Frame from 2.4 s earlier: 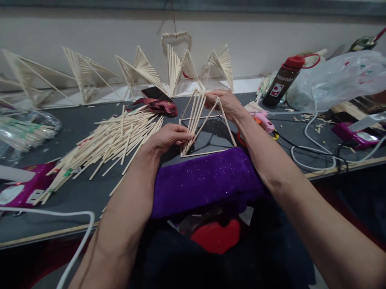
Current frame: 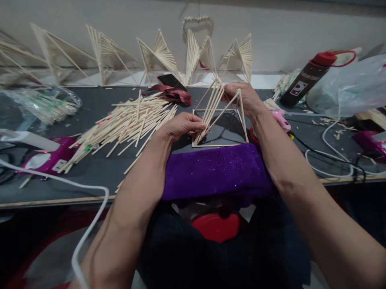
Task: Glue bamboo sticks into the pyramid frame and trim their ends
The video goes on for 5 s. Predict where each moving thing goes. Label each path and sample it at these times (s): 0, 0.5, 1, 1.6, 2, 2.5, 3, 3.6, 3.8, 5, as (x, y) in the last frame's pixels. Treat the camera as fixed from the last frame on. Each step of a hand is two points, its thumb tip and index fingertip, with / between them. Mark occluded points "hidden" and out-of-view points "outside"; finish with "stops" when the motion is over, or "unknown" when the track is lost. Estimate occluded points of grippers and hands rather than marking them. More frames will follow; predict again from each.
left hand: (208, 128)/(207, 132) (205, 136)/(204, 135) stops

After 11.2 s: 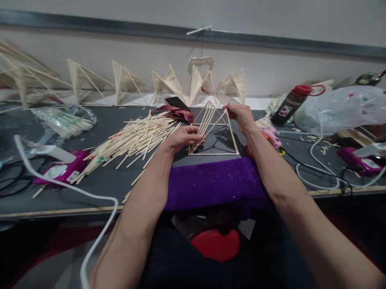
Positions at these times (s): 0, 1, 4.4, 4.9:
right hand: (228, 105)/(224, 109) (228, 104)/(223, 108) (157, 132)/(170, 141) (124, 148)/(134, 149)

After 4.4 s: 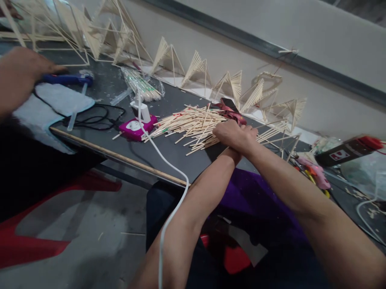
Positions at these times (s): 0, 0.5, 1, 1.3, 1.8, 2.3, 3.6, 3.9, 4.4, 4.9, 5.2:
single bamboo stick: hidden (198, 123) (249, 110) (265, 117) (293, 119) (286, 127) (268, 138) (272, 137) stops
right hand: (223, 124)/(227, 135) (195, 126)/(201, 130) (257, 113)/(255, 123) (273, 126)/(266, 133) (321, 120)/(312, 117) (320, 112)/(318, 114) (292, 125)/(293, 126) (292, 125)/(292, 126) stops

